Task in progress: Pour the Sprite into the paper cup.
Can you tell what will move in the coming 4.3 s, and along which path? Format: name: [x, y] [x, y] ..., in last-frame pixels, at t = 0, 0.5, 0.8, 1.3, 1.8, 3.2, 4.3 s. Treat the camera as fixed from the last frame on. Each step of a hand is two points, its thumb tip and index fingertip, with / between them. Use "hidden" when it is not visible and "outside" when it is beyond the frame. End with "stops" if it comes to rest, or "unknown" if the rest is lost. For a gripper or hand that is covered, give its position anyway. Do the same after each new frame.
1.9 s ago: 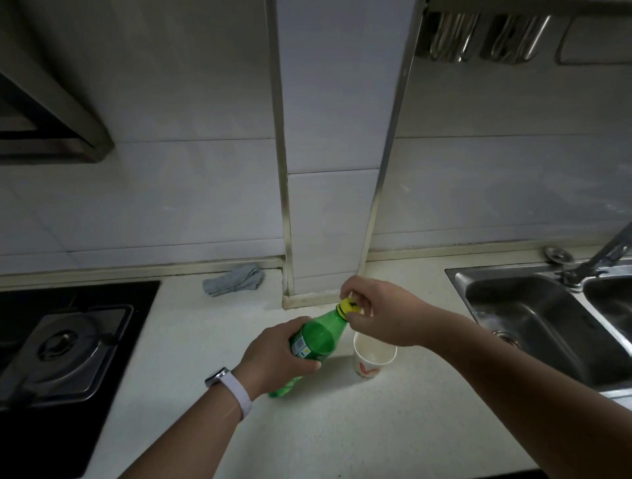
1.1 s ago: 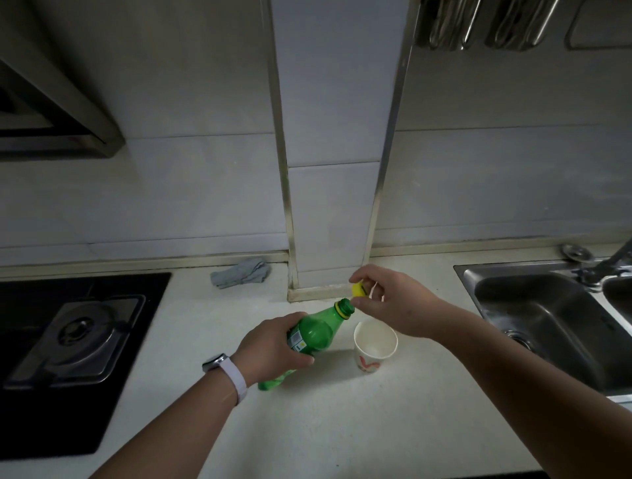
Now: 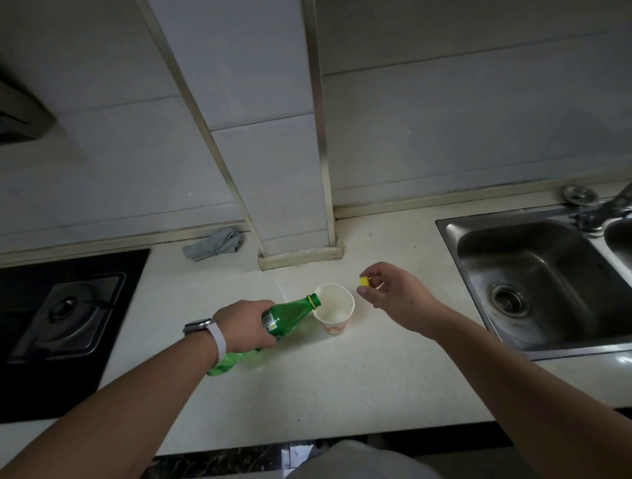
green Sprite bottle: [263, 331] [264, 332] [262, 329] [260, 327] [263, 326] [308, 326] [331, 311]
yellow bottle cap: [364, 281] [369, 286] [372, 289] [370, 291] [371, 294] [336, 276] [357, 262]
left hand: [274, 341]/[276, 320] [276, 342]/[277, 321] [275, 339]/[275, 318] [271, 338]/[271, 316] [273, 338]/[273, 316] [326, 343]/[317, 297] [346, 326]/[340, 284]
right hand: [357, 287]/[361, 280] [361, 290]/[365, 283] [365, 292]/[369, 286] [364, 294]/[366, 288] [365, 297]/[367, 292] [331, 286]/[331, 272] [355, 281]/[340, 259]

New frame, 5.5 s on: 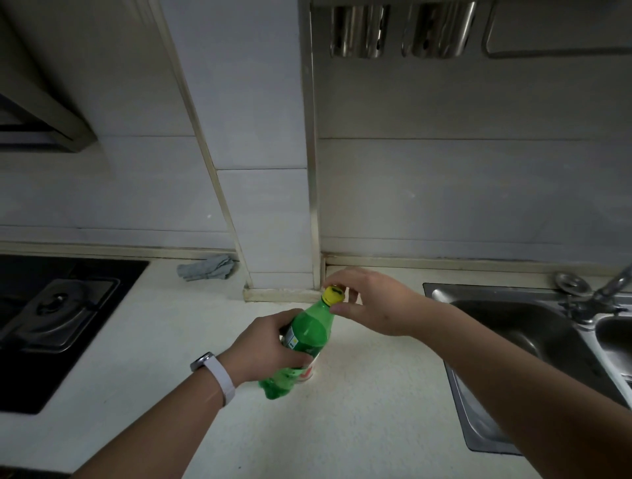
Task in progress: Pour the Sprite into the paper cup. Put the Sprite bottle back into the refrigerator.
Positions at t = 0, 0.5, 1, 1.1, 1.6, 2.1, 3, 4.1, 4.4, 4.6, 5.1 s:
green Sprite bottle: [301, 344] [297, 329] [270, 318] [251, 314] [63, 329] outside outside hidden hidden hidden hidden
yellow bottle cap: [333, 294] [330, 281] [293, 267] [265, 256] [32, 255] outside outside hidden hidden hidden hidden
left hand: [312, 361]/[313, 321] [311, 341]/[305, 309] [284, 328]/[273, 293] [266, 324]/[257, 292] [80, 339]/[64, 311] outside outside unknown
right hand: [329, 305]/[323, 289] [326, 282]/[328, 279] [292, 283]/[295, 262] [275, 293]/[277, 275] [116, 333]/[117, 351] outside outside outside unknown

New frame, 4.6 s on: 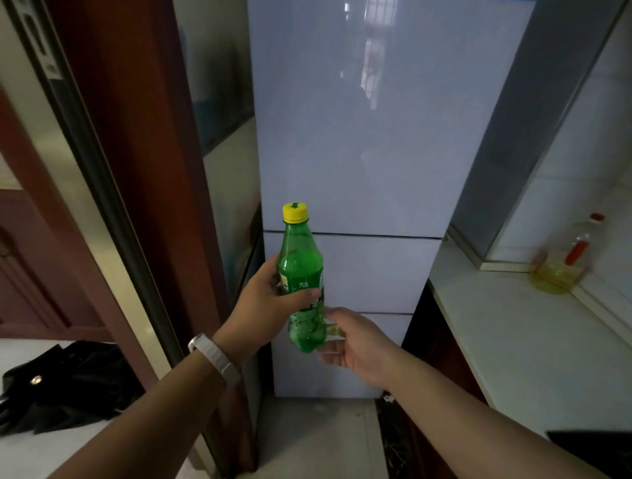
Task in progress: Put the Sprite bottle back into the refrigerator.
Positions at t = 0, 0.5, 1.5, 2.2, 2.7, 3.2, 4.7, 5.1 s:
green Sprite bottle: [302, 281] [266, 221] [249, 174] [230, 211] [253, 273] [344, 318] [619, 317] [598, 302]
yellow bottle cap: [295, 212] [258, 163] [236, 122] [213, 148] [240, 205] [328, 235] outside [622, 222]
upper refrigerator door: [373, 111] [373, 111] [332, 101] [363, 113] [408, 123] [445, 128] [577, 131] [579, 125]
left hand: [319, 295]/[308, 263] [283, 231]/[267, 207] [265, 187]/[251, 160] [249, 221]/[232, 194] [272, 280]/[256, 252] [367, 331]/[348, 297] outside/[628, 301] [622, 327]/[611, 287]
right hand: [322, 310]/[311, 316] [283, 248]/[276, 258] [262, 182]/[261, 176] [267, 211]/[269, 206] [316, 265]/[308, 252] [421, 339]/[412, 313] outside outside

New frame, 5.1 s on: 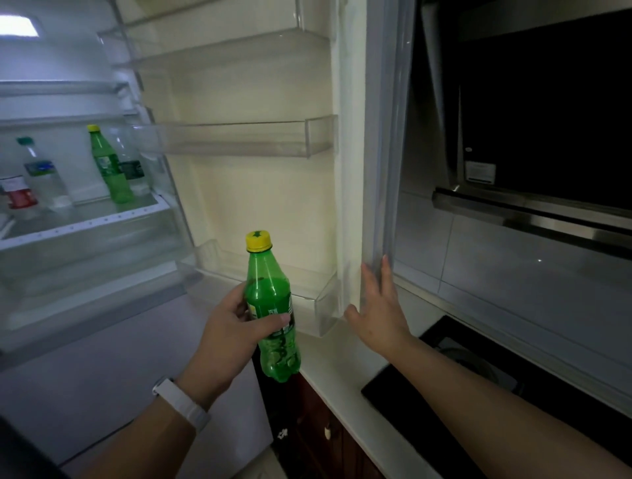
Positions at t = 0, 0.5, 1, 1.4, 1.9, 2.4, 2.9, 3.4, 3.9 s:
green Sprite bottle: [271, 310] [251, 321] [169, 349] [75, 311] [18, 242] [16, 194] [9, 181] [27, 178] [34, 180]
yellow bottle cap: [258, 240] [230, 241] [135, 272] [33, 241] outside outside outside [2, 137] [9, 136]
upper refrigerator door: [262, 153] [273, 159] stops
left hand: [288, 323]/[278, 291] [272, 330]/[256, 297] [190, 357]/[174, 323] [92, 319]/[77, 290] [27, 240]/[15, 222] [28, 193]/[16, 180] [24, 181]/[10, 170] [40, 181]/[26, 172] [44, 176]/[32, 168]
right hand: [348, 305]/[365, 262] [322, 317]/[317, 300] [185, 400]/[189, 376] [75, 356]/[94, 339] [38, 282]/[46, 271] [33, 228]/[30, 221] [30, 211]/[29, 205] [45, 207]/[36, 199] [48, 207]/[48, 201]

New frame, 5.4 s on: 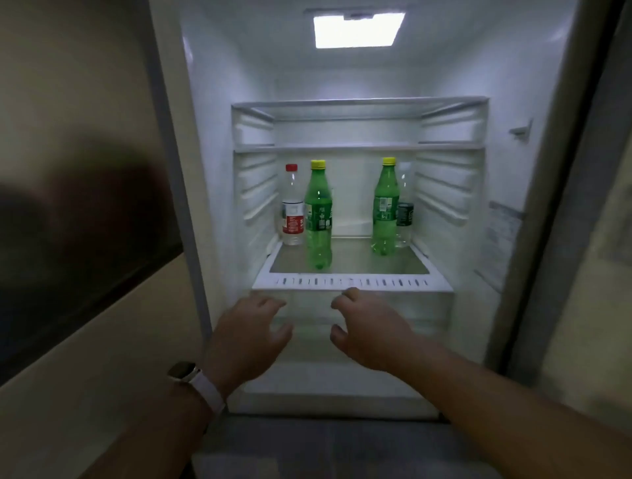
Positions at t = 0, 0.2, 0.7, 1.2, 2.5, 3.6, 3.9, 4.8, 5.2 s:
upper refrigerator door: [597, 257] [597, 257] [597, 257] [597, 257] hidden hidden hidden [468, 388] [365, 267]
left hand: [293, 325]/[284, 307] [293, 349]/[286, 326] outside/[268, 475] outside unknown
right hand: [329, 324]/[331, 302] [336, 352]/[338, 325] outside unknown

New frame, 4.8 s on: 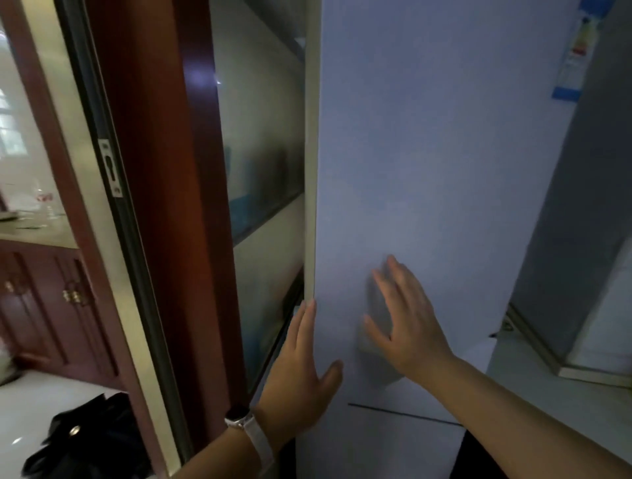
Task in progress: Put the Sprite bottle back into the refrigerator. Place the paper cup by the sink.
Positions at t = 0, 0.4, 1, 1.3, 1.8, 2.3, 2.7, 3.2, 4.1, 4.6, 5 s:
upper refrigerator door: [430, 188] [410, 185] [397, 187] [391, 185] [391, 185] [393, 185] [393, 185] [393, 185] hidden hidden hidden
left hand: [344, 359]/[312, 296] [328, 300]/[297, 258] [325, 265]/[284, 241] [328, 257]/[289, 231] [331, 256]/[301, 230] [358, 282]/[360, 270] [443, 339]/[448, 325] outside unknown
right hand: [365, 314]/[376, 269] [353, 293]/[349, 258] [351, 275]/[340, 246] [351, 265]/[340, 241] [350, 265]/[341, 242] [389, 271]/[392, 264] [499, 366]/[508, 359] unknown

